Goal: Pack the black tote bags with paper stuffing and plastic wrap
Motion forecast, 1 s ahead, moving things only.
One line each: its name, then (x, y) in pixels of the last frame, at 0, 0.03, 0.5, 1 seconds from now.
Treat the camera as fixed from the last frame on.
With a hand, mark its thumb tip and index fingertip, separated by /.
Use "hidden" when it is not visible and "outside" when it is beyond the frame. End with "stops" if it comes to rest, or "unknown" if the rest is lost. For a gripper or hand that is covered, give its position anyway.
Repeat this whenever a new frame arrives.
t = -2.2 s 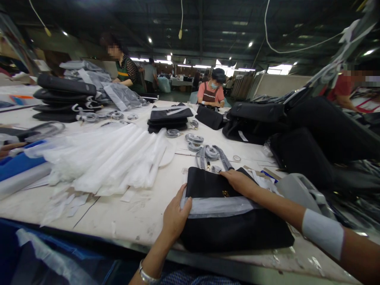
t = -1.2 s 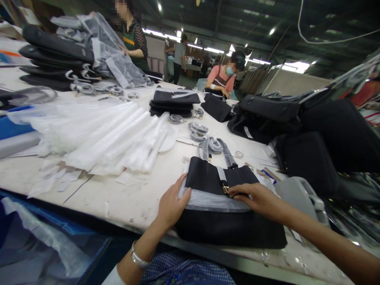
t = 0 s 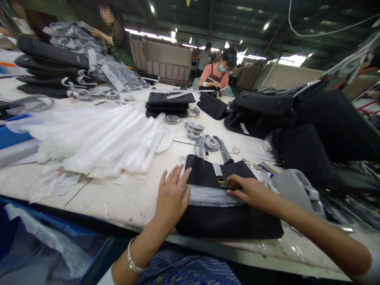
left hand: (191, 186)/(193, 171) (193, 186)/(198, 172) (219, 200)/(225, 191) (235, 214)/(233, 194)
right hand: (228, 191)/(226, 186) (229, 193)/(226, 186) (248, 201)/(231, 190) (253, 201)/(238, 194)

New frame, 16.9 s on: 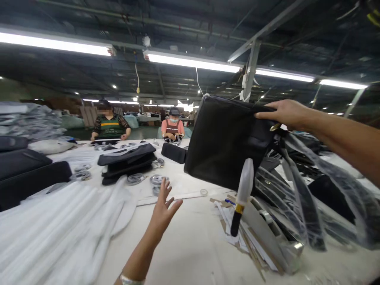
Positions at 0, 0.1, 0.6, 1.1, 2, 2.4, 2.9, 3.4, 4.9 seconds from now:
black tote bag with wrapped handles: (229, 144) (215, 155) (190, 208) outside (203, 273) (199, 273) (195, 277) (192, 272) hidden
left hand: (180, 197)/(165, 179) (171, 198)/(157, 182) (163, 277)/(166, 241) unknown
right hand: (254, 114)/(258, 115) (241, 123)/(242, 123) (199, 146)/(197, 143) (183, 216)/(174, 210) (241, 272)/(241, 233) (239, 270)/(231, 247) (221, 237)/(225, 243) (209, 269)/(200, 244) (110, 199)/(115, 200)

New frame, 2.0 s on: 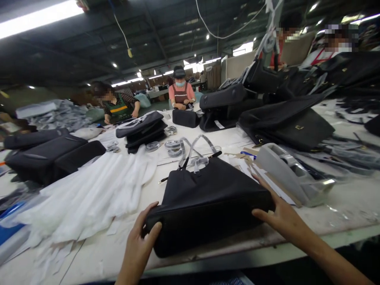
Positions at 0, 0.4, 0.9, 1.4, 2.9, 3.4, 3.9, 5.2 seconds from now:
black tote bag with wrapped handles: (211, 204) (206, 204) (207, 208) (203, 205) hidden (201, 194) (207, 210) (211, 211)
white rolled stuffing strip: hidden hidden hidden hidden (134, 158) (180, 129) (253, 120) hidden
left hand: (160, 220)/(156, 205) (165, 224)/(163, 214) (169, 202)/(168, 202) (175, 205)/(175, 193) unknown
right hand: (251, 205)/(255, 176) (249, 203)/(242, 187) (233, 181)/(238, 186) (221, 204)/(211, 187) (132, 161)/(137, 162) (191, 137)/(194, 143) (269, 133)/(267, 129) (225, 199)/(222, 188)

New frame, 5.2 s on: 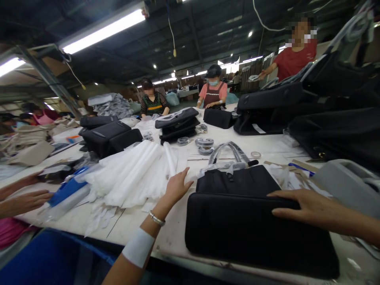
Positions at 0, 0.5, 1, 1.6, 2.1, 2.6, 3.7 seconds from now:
black tote bag with wrapped handles: (252, 222) (255, 223) (255, 224) (254, 221) (250, 221) (246, 225) (261, 224)
white rolled stuffing strip: hidden hidden hidden hidden hidden (247, 201) (239, 201)
clear plastic wrap strip: hidden (173, 165) (177, 165) (101, 157) hidden hidden hidden
left hand: (192, 181)/(190, 169) (171, 182)/(179, 173) (170, 181)/(165, 187) (122, 158)/(101, 152) (201, 204)/(203, 195) (206, 196)/(208, 202) (159, 212)/(168, 198)
right hand: (274, 213)/(265, 200) (271, 209)/(264, 202) (272, 208)/(264, 200) (272, 208)/(264, 201) (304, 197)/(289, 201) (314, 205)/(301, 196) (317, 213)/(289, 199)

